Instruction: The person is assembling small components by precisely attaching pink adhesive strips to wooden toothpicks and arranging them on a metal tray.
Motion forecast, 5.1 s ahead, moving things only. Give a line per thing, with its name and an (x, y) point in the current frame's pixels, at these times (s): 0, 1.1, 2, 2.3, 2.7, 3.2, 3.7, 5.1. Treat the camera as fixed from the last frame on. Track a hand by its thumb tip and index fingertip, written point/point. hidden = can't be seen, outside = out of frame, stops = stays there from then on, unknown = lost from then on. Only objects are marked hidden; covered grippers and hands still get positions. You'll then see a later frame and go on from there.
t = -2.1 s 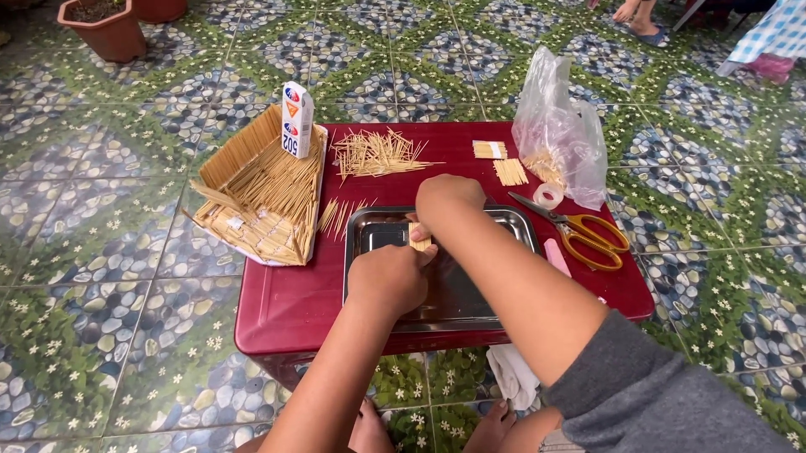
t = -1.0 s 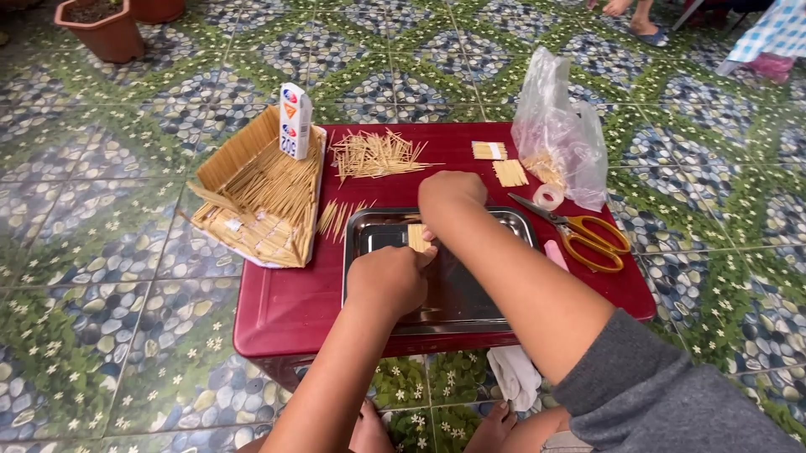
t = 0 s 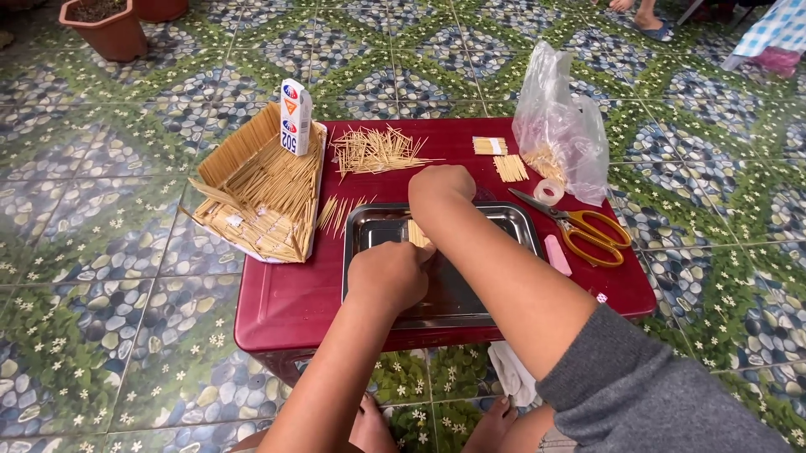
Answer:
single wooden toothpick: hidden hidden (419, 276) (424, 275) (442, 260) (423, 258) (414, 260) (436, 284)
left hand: (418, 267)/(419, 266) (420, 263)/(431, 246) (409, 259)/(431, 244) (415, 262)/(436, 243) (390, 264)/(406, 250) (429, 269)/(431, 276) (424, 268)/(425, 278) (429, 281)/(429, 290)
right hand: (431, 239)/(433, 207) (517, 230)/(521, 243) (448, 275)/(444, 266) (432, 285)/(429, 289) (447, 273)/(448, 283) (444, 280)/(444, 280) (455, 285)/(439, 271) (445, 280)/(432, 269)

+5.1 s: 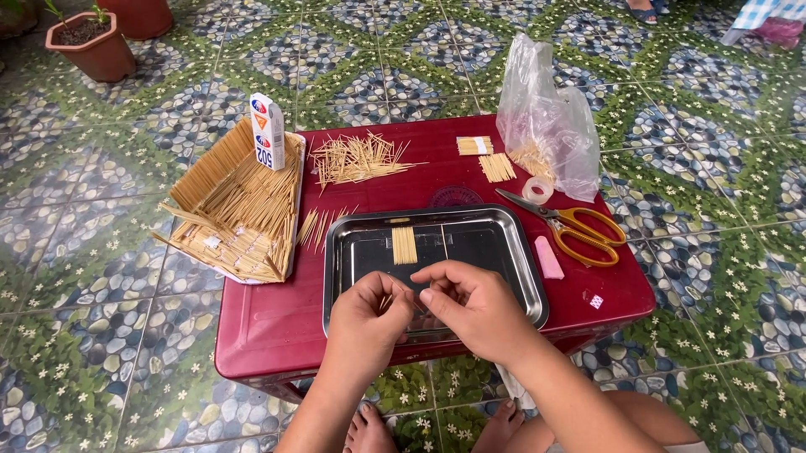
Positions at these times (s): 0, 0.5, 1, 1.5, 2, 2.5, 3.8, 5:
single wooden toothpick: (417, 299) (426, 290) (428, 293) (432, 286) (421, 300) (427, 288) (431, 288) (426, 277)
left hand: (409, 296)/(409, 307) (431, 299)/(432, 302) (429, 303)/(427, 311) (427, 304)/(425, 313) (414, 291)/(412, 300) (431, 303)/(429, 303) (427, 306)/(425, 315) (424, 299)/(421, 308)
right hand: (425, 295)/(413, 283) (429, 288)/(426, 291) (434, 283)/(432, 282) (446, 268)/(445, 275) (427, 306)/(431, 311) (426, 288)/(425, 292) (443, 273)/(440, 277) (439, 281)/(430, 256)

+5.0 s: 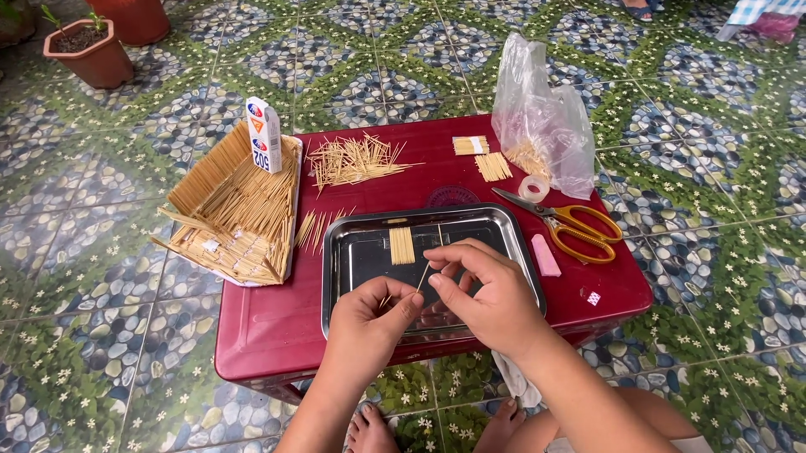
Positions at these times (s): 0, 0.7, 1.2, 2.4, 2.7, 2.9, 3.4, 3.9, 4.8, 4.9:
pink strip: (545, 255) (543, 249) (487, 272) (466, 248) (459, 293) (448, 307) (455, 299) (429, 305) (458, 261) (459, 278)
single wooden toothpick: (423, 276) (425, 280) (419, 286) (434, 291) (432, 302) (440, 317) (444, 324) (418, 280) (424, 289) (423, 291)
small bunch of toothpicks: (384, 301) (378, 295) (380, 306) (392, 305) (385, 308) (388, 315) (389, 318) (374, 300) stops
left hand: (421, 297)/(419, 306) (412, 297)/(415, 300) (412, 306)/(412, 320) (421, 307)/(425, 311) (422, 311)/(423, 317) (426, 323)/(424, 327) (427, 327)/(425, 332) (405, 300)/(406, 309) (411, 305)/(411, 313) (411, 305)/(409, 314)
right hand: (436, 279)/(426, 254) (539, 257)/(550, 271) (495, 277)/(493, 285) (481, 259)/(464, 250) (473, 289)/(446, 288) (473, 301)/(449, 296) (484, 301)/(461, 296) (448, 318)/(442, 294) (465, 284)/(466, 269) (469, 291)/(468, 273)

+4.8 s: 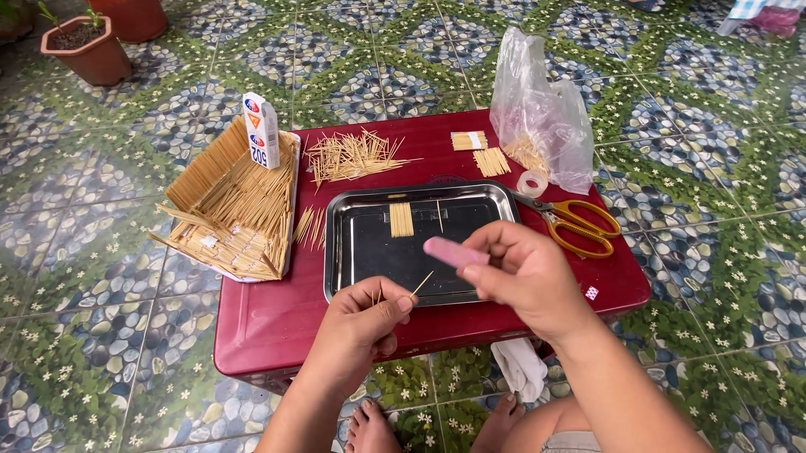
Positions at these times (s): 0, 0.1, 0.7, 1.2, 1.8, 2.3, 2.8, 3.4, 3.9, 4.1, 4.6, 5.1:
pink strip: (456, 254) (457, 271) (437, 286) (439, 296) (456, 258) (433, 290) (440, 292) (526, 231) (541, 242) (540, 245) stops
single wooden toothpick: (422, 283) (422, 285) (423, 297) (395, 280) (423, 289) (426, 300) (427, 294) (416, 278) (408, 271) (407, 270) (430, 288) (447, 257)
small bunch of toothpicks: (377, 299) (375, 298) (377, 299) (378, 303) (380, 308) (383, 309) (383, 306) (373, 297) (369, 292) (370, 291) (395, 301) hidden
left hand: (409, 300)/(409, 307) (409, 299)/(407, 308) (413, 303)/(409, 310) (401, 285)/(402, 292) (424, 311)/(424, 309) (424, 309)/(422, 318) (423, 307)/(421, 316) (414, 293)/(414, 303) (404, 287)/(406, 296) (404, 287)/(407, 293) (421, 301)/(424, 304) (410, 315)/(415, 298)
right hand: (463, 277)/(463, 263) (467, 284)/(466, 267) (456, 281)/(438, 280) (458, 291)/(441, 283) (464, 288)/(465, 265) (456, 283)/(445, 286) (461, 274)/(449, 285) (539, 233)/(537, 243) (548, 253)/(565, 274) (534, 242)/(556, 264) (439, 289)/(434, 284) (470, 254)/(468, 261)

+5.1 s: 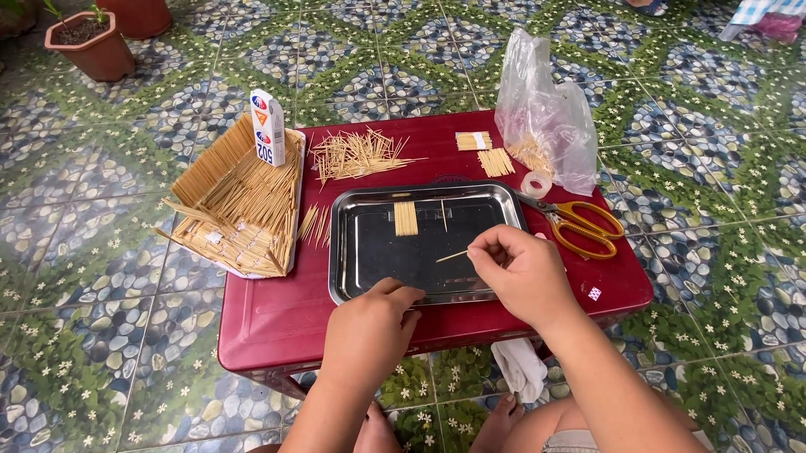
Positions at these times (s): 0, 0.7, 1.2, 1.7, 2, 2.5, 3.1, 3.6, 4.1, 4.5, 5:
metal tray: (432, 243) (433, 288) stops
single wooden toothpick: (452, 255) (444, 253) (417, 244) (412, 249) hidden hidden hidden hidden hidden hidden hidden
flat row of toothpicks: (405, 218) (403, 261) stops
left hand: (414, 313)/(418, 296) (402, 368)/(429, 359) (393, 271)/(395, 260) (397, 279)/(408, 254) (402, 287)/(416, 256) (401, 289)/(414, 257) (401, 291)/(410, 256) (401, 291)/(408, 255) (404, 291)/(408, 255) (406, 288)/(410, 255) (403, 280)/(408, 249)
right hand: (475, 253)/(472, 260) (454, 243)/(452, 249) (427, 247)/(434, 261) (423, 263)/(435, 274) (423, 267)/(436, 277) (422, 268)/(437, 279) (423, 270)/(439, 281) (421, 272)/(438, 283) (425, 274)/(438, 286) (430, 282)/(435, 288) (435, 285)/(433, 287)

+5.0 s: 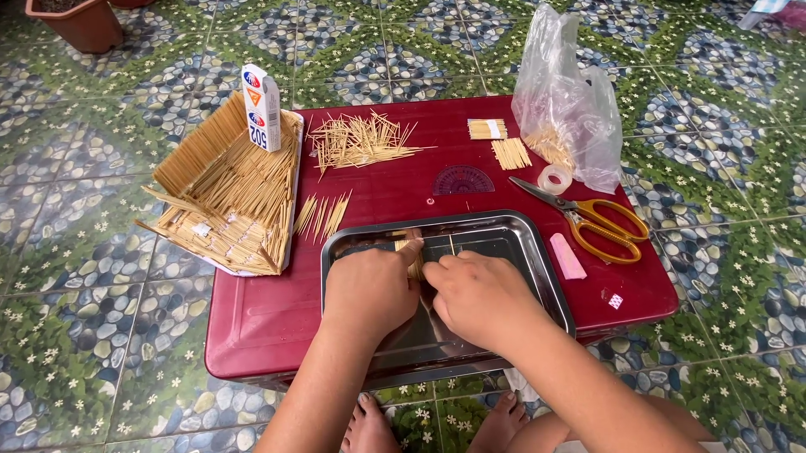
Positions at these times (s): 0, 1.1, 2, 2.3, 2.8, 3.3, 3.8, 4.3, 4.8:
right hand: (444, 290)/(441, 291) (444, 282)/(434, 275) (439, 285)/(427, 268) stops

